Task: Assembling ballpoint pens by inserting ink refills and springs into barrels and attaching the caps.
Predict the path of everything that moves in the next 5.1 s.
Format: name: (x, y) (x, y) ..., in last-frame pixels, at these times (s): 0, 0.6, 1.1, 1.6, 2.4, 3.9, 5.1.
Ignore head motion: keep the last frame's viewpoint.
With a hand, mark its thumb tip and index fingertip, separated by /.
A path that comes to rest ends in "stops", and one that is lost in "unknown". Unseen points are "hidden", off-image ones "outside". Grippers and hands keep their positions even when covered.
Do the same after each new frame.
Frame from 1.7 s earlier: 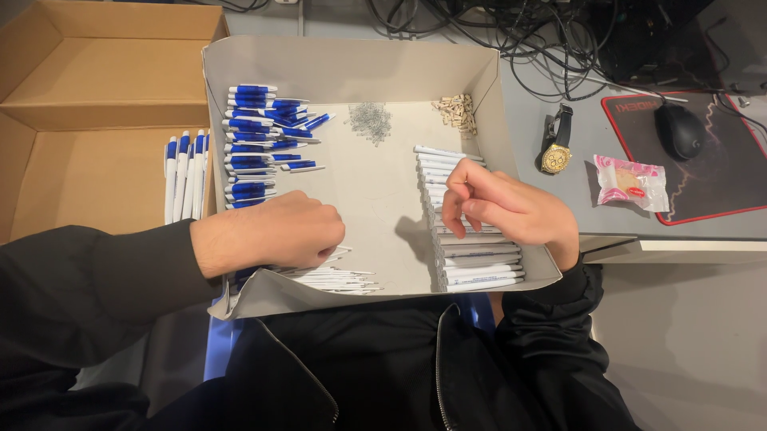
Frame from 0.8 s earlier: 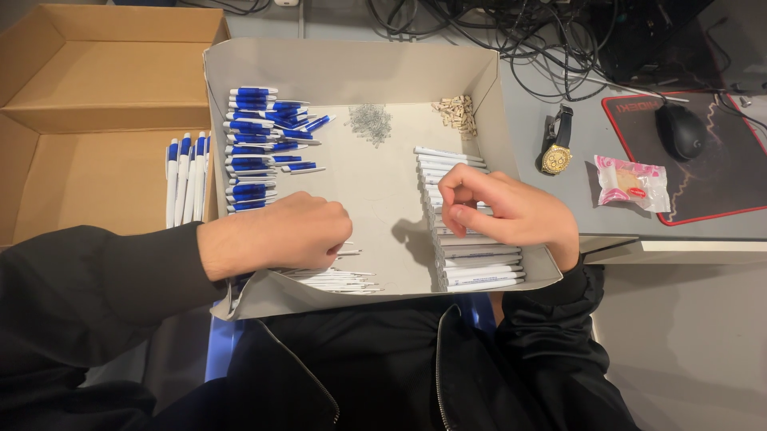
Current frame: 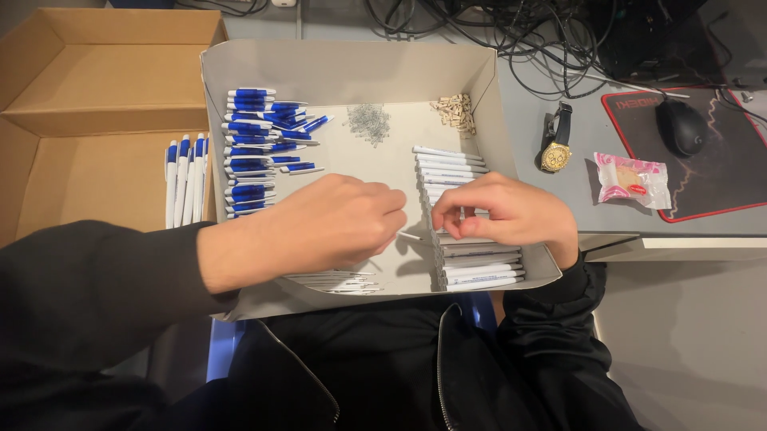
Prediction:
thin white ink refill: (393, 232) (430, 229) (433, 229) (407, 207) (407, 197) (424, 204) (406, 198)
left hand: (385, 223)/(377, 225) (395, 214)/(406, 219) (399, 214)/(409, 219) (330, 180)/(387, 165) (364, 189)/(349, 190) (346, 178)/(346, 179) (387, 188)/(387, 187)
right hand: (453, 227)/(447, 233) (445, 226)/(444, 237) (445, 230)/(444, 239) (447, 213)/(455, 229) (450, 200)/(450, 218) (454, 190)/(455, 193) (420, 204)/(418, 205)

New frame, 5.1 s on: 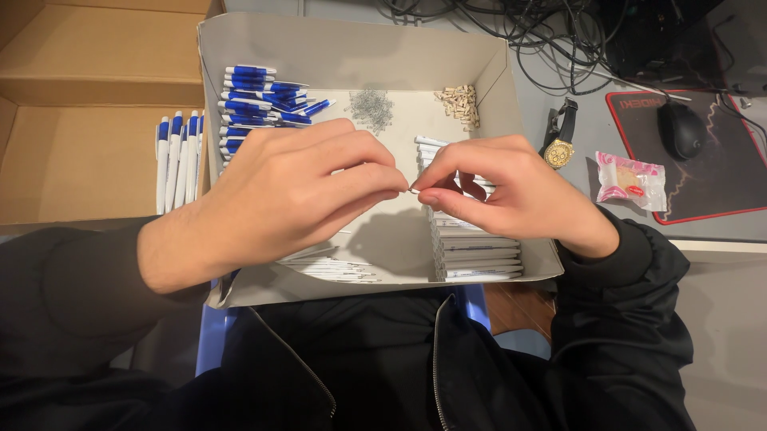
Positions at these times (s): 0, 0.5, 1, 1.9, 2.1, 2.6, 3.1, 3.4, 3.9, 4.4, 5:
thin white ink refill: (411, 189) (409, 196) (412, 177) (422, 174) (400, 166) (357, 175) (336, 176) (335, 176) (336, 177) (336, 165) (350, 167)
small metal spring: hidden hidden (411, 174) (431, 160) (404, 150) (373, 160) (358, 160) (358, 162) (358, 164) (361, 153) (376, 159)
white pen barrel: (443, 144) (443, 144) (443, 144) (443, 144) (443, 144) (443, 144) (443, 144) (454, 146) (452, 147) (443, 139) (444, 164)
left hand: (394, 178)/(393, 177) (397, 186)/(398, 186) (409, 228)/(399, 194) (407, 201)/(410, 202) (396, 193)/(393, 197) (336, 192)/(342, 192) (310, 189)/(313, 194) (308, 190)/(310, 194) (307, 189)/(309, 194) (303, 176)/(309, 179) (315, 177)/(316, 184)
right hand: (424, 196)/(423, 197) (416, 201)/(417, 199) (417, 184)/(420, 182) (423, 172)/(422, 167) (417, 164)/(410, 161) (429, 136)/(428, 134) (433, 141)/(432, 146) (439, 133)/(436, 135) (441, 137)/(437, 140) (437, 138)/(432, 130) (433, 161)/(418, 154)

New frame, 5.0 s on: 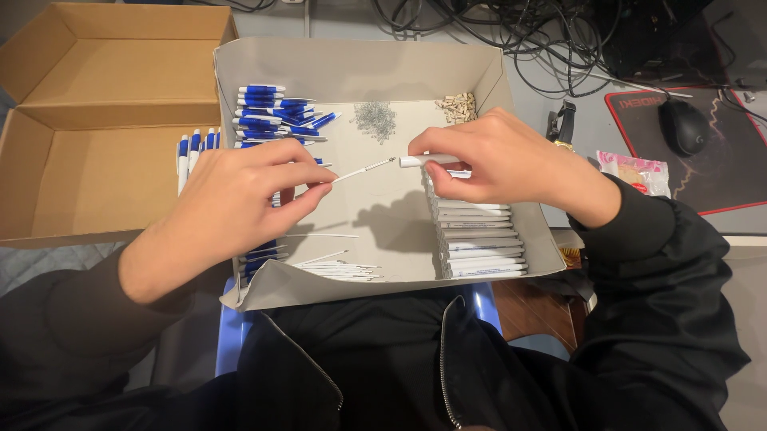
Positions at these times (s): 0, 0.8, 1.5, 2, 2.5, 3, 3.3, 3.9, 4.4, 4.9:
white pen barrel: (436, 160) (409, 183) (393, 200) (383, 205) (374, 203) (375, 206) (378, 211) (378, 213) (381, 211) (385, 205)
small cream plastic click piece: hidden hidden hidden hidden hidden hidden hidden (431, 102) (396, 193) (386, 195)
left hand: (325, 183)/(326, 189) (358, 192)/(360, 181) (368, 203)/(367, 196) (364, 195)/(364, 192) (366, 199)/(366, 197) (370, 198)/(366, 203) (372, 202)/(369, 206) (371, 207)/(372, 212) (375, 208)/(368, 189) (371, 209)/(361, 191)
right hand: (436, 165)/(421, 159) (407, 190)/(387, 180) (396, 208)/(384, 194) (460, 85)/(444, 91) (456, 101)/(452, 108) (456, 108)/(454, 114) (456, 109)/(457, 115) (443, 102)/(439, 102) (410, 188)/(397, 192) (399, 193)/(392, 198)

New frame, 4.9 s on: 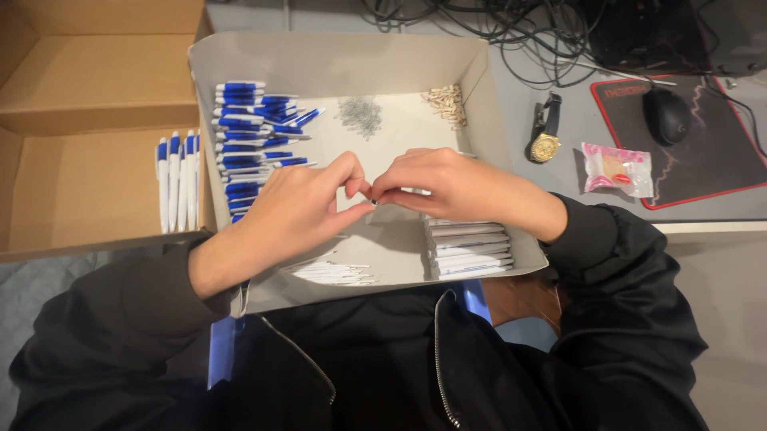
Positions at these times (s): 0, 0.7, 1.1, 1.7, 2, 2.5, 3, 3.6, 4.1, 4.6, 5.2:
white pen barrel: (372, 210) (368, 200) (371, 190) (363, 171) (369, 162) (373, 157) (376, 146) (373, 141) (372, 137) (374, 132) (381, 135)
left hand: (359, 210)/(348, 194) (355, 206)/(343, 188) (356, 201)/(343, 183) (361, 185)/(349, 167) (335, 177)/(333, 162) (302, 196)/(306, 182) (298, 200)/(296, 197) (295, 193)/(292, 194) (313, 174)/(302, 178) (319, 151)/(310, 156) (317, 154)/(312, 141)
right hand: (386, 197)/(379, 202) (379, 192)/(373, 194) (376, 182)/(369, 184) (378, 161)/(368, 165) (379, 161)/(366, 160) (378, 157)/(373, 162) (386, 148)/(375, 143) (382, 141)/(379, 140) (381, 131)/(374, 136) (384, 123)/(378, 129) (384, 122)/(377, 127)

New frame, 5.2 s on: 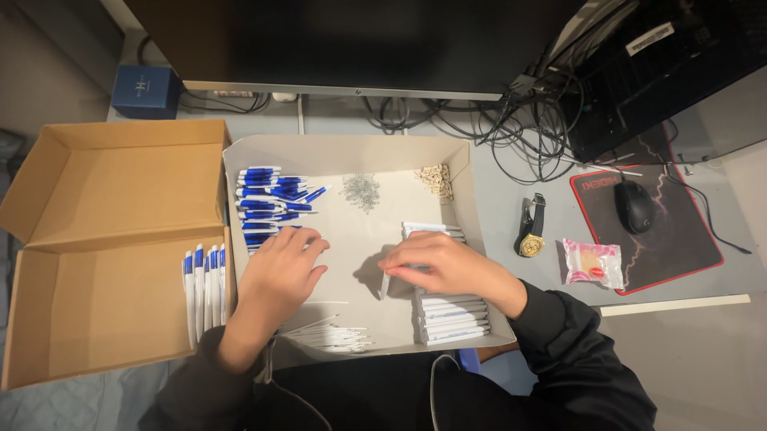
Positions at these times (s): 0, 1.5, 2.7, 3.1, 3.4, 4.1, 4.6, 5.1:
white pen barrel: (386, 283) (407, 249) (410, 273) (411, 274) (411, 272) (413, 274) (416, 279) (401, 303)
blue and white pen cap: hidden (301, 236) (301, 236) (305, 238) (306, 244) (320, 255) (329, 280) (363, 306)
left hand: (324, 266)/(319, 253) (314, 276)/(312, 274) (300, 267)/(307, 262) (292, 263)/(307, 251) (292, 265)/(305, 255) (310, 265)/(321, 252) (325, 289)/(339, 274) (359, 312)/(375, 298)
right hand: (388, 270)/(382, 275) (419, 239)/(399, 243) (408, 267)/(401, 275) (410, 271)/(405, 279) (409, 269)/(405, 276) (410, 269)/(403, 277) (412, 278)/(401, 282) (392, 308)/(392, 313)

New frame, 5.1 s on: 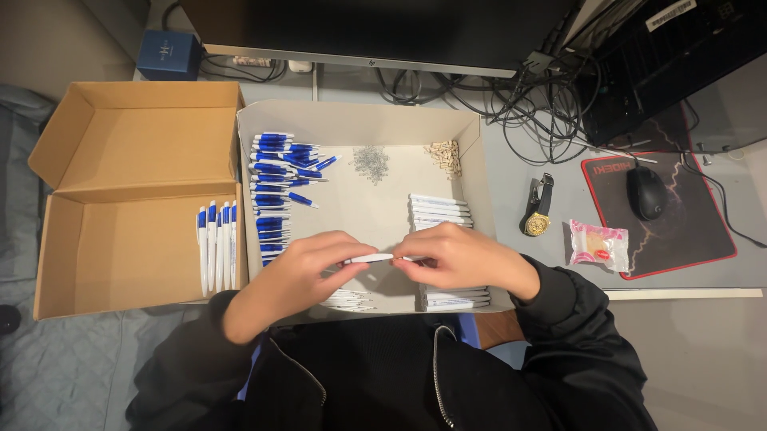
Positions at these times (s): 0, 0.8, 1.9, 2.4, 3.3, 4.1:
blue and white pen cap: (369, 257) (374, 262) (387, 259) (379, 258) (360, 255) (347, 251)
left hand: (365, 265)/(380, 252) (373, 268)/(388, 256) (397, 264)/(409, 259) (386, 264)/(396, 258) (373, 258)/(381, 251) (357, 256)/(364, 248)
right hand: (396, 262)/(397, 269) (395, 266)/(395, 265) (406, 271)/(416, 262) (412, 269)/(409, 256) (406, 261)/(398, 248) (420, 254)/(410, 250)

